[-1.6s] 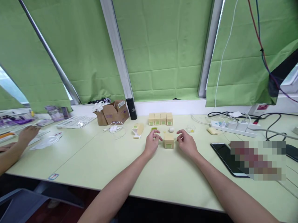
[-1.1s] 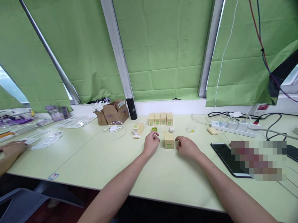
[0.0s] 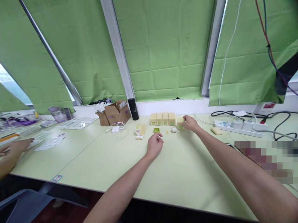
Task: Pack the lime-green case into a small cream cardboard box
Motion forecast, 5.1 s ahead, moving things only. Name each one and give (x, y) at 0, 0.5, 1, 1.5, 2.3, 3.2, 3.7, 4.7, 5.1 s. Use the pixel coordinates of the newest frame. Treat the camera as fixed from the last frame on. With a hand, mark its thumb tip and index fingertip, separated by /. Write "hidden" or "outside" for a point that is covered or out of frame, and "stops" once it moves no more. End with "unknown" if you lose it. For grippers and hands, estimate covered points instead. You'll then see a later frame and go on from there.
small cream cardboard box: (181, 123) (180, 125) (178, 121) (177, 118) stops
lime-green case: (156, 130) (156, 130) (156, 130) (156, 130) (156, 130) (156, 130) (161, 134) (171, 136) (171, 135)
left hand: (159, 141)/(163, 138) (160, 140)/(163, 138) (160, 142)/(164, 138) (161, 141)/(164, 139) (160, 142)/(164, 140) (156, 134)/(154, 127) (161, 137)/(161, 131) (169, 140)/(169, 132) (169, 139)/(169, 131)
right hand: (184, 125)/(183, 120) (185, 128)/(180, 128) (181, 127)/(177, 123) (178, 126)/(176, 121) (178, 129)/(175, 130) (173, 143)/(171, 141) (173, 142)/(170, 137) (173, 141)/(172, 133) (173, 140)/(173, 133)

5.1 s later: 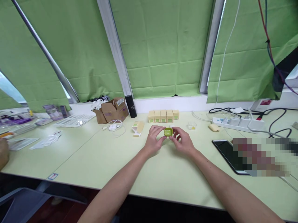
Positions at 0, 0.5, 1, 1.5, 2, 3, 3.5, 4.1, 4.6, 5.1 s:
lime-green case: (169, 132) (168, 131) (167, 131) (168, 131) (168, 131) (159, 129) (158, 128) (160, 128) (164, 130) (166, 132)
tiny yellow insert: (165, 129) (165, 129) (165, 129) (165, 129) (165, 129) (165, 129) (165, 129) (167, 136) (171, 130) (175, 131)
left hand: (166, 136)/(167, 128) (167, 135)/(166, 129) (165, 131)/(166, 133) (163, 131)/(164, 137) (162, 134)/(163, 134) (161, 134)/(158, 126) (161, 133)/(158, 125) (162, 134)/(159, 125) (165, 136)/(163, 127) (167, 138)/(165, 129)
right hand: (171, 137)/(170, 130) (172, 135)/(172, 126) (172, 136)/(168, 127) (170, 136)/(168, 127) (169, 136)/(169, 129) (172, 138)/(168, 134) (169, 135)/(165, 135) (169, 137)/(166, 136) (173, 131)/(172, 129) (175, 128)/(175, 132)

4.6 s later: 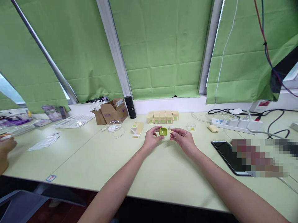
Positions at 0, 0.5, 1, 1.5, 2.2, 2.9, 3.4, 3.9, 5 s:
lime-green case: (163, 131) (165, 133) (165, 133) (166, 135) stops
left hand: (164, 137)/(162, 128) (166, 139)/(164, 130) (165, 139)/(165, 129) (167, 140)/(167, 131) (169, 142)/(169, 133) (170, 142)/(170, 133) (168, 141)/(168, 132) (168, 140)/(167, 129) (167, 136)/(166, 137)
right hand: (172, 132)/(171, 130) (174, 129)/(174, 133) (170, 134)/(171, 133) (172, 136)/(168, 136) (172, 136)/(170, 138) (173, 137)/(169, 139) (173, 139)/(167, 136) (172, 140)/(167, 130) (171, 140)/(167, 133)

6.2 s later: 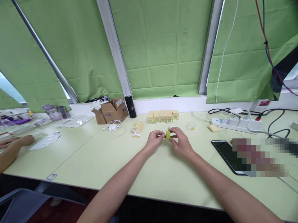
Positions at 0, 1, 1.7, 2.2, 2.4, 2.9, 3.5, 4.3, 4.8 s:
left hand: (167, 134)/(165, 136) (167, 134)/(164, 135) (161, 135)/(161, 129) (167, 138)/(167, 130) (166, 138)/(167, 130) (166, 138)/(167, 130) (166, 137)/(167, 130) (166, 137)/(167, 129) (163, 135)/(165, 127)

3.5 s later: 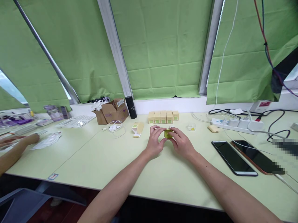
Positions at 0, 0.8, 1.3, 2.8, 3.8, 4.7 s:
lime-green case: (168, 134) (167, 134) (170, 131) (161, 130) stops
left hand: (166, 138)/(167, 130) (166, 138)/(167, 130) (163, 135)/(165, 128) (164, 134)/(160, 126) stops
right hand: (172, 137)/(166, 133) (172, 137)/(165, 135) (173, 135)/(168, 132) (176, 134)/(174, 131) (175, 124)/(175, 126) (172, 132)/(174, 129)

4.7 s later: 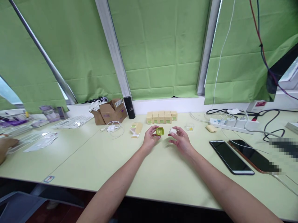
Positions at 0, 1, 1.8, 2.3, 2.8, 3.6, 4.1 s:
lime-green case: (160, 131) (159, 131) (162, 134) (163, 134) (165, 135) (166, 132) (163, 130)
white charger plug: (173, 132) (171, 131) (169, 133) (168, 134) (169, 134) (170, 133) (166, 132)
left hand: (162, 137)/(159, 128) (161, 137)/(159, 128) (163, 139)/(163, 129) (163, 140)/(164, 130) (165, 140)/(166, 131) (167, 138)/(166, 127) (165, 135)/(163, 125)
right hand: (170, 133)/(173, 129) (170, 133)/(171, 128) (167, 133)/(169, 132) (167, 133)/(168, 133) (167, 133)/(167, 134) (169, 131)/(169, 130) (167, 134)/(168, 132)

